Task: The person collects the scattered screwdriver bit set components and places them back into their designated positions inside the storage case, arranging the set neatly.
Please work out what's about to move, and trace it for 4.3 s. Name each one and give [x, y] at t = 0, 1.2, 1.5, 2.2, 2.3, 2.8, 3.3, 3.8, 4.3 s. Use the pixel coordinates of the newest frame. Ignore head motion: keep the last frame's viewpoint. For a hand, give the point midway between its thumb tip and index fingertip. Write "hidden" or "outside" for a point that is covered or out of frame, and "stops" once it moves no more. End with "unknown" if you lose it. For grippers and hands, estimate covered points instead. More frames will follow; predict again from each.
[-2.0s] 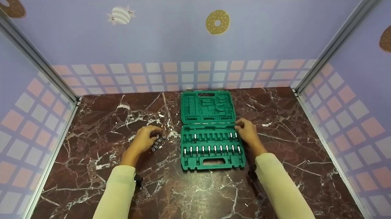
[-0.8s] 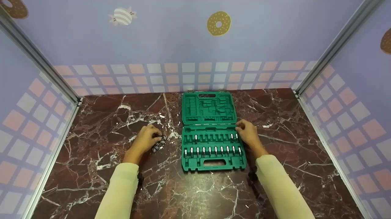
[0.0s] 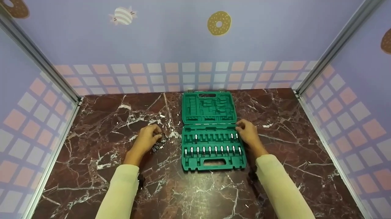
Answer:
metal screwdriver bit socket: [162, 134] [181, 130] [192, 131] [211, 130] [213, 130] [222, 131] [226, 133] stops
left hand: [159, 132] [180, 128] [191, 129] [210, 129] [212, 129] [221, 129] [225, 132] stops

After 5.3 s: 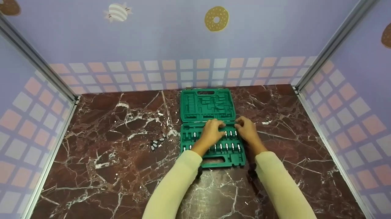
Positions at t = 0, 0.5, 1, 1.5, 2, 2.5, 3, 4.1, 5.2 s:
metal screwdriver bit socket: [153, 147] [153, 147] [153, 147] [152, 147] [152, 148] [152, 148] [152, 148] [152, 147] [176, 134]
left hand: [224, 126] [215, 127] [193, 127] [169, 133] [157, 141] [153, 146] [153, 146] [152, 146] [175, 132]

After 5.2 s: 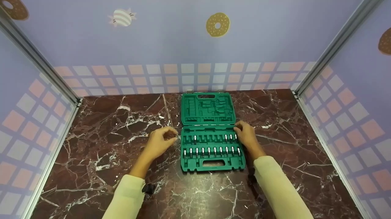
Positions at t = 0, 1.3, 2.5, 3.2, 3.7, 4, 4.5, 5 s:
metal screwdriver bit socket: [177, 136] [215, 132] [221, 136] stops
left hand: [176, 134] [214, 130] [220, 131] [220, 130] [220, 130] [217, 130] [205, 129] [184, 130]

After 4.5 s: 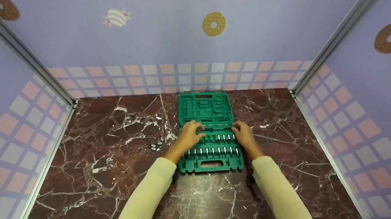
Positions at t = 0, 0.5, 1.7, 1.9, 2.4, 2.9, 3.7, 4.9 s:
metal screwdriver bit socket: [153, 148] [153, 148] [153, 148] [153, 149] [153, 150] [156, 148] [178, 142] [212, 134]
left hand: [203, 130] [181, 131] [152, 147] [152, 148] [152, 148] [155, 148] [176, 140] [211, 132]

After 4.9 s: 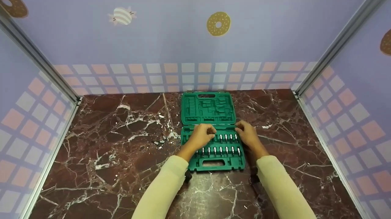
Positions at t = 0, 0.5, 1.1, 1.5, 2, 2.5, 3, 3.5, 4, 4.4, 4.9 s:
left hand: [213, 131] [217, 133] [215, 131] [215, 130] [214, 131] [213, 130] [202, 130] [183, 132] [160, 137] [157, 141] [155, 142]

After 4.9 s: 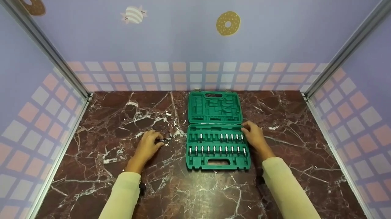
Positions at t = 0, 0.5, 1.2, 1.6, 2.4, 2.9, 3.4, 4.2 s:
metal screwdriver bit socket: [163, 141] [164, 139] [169, 136] [176, 133] [196, 131] [208, 131] [215, 132] [217, 136]
left hand: [162, 139] [162, 138] [168, 134] [175, 132] [195, 129] [207, 129] [214, 129] [216, 130]

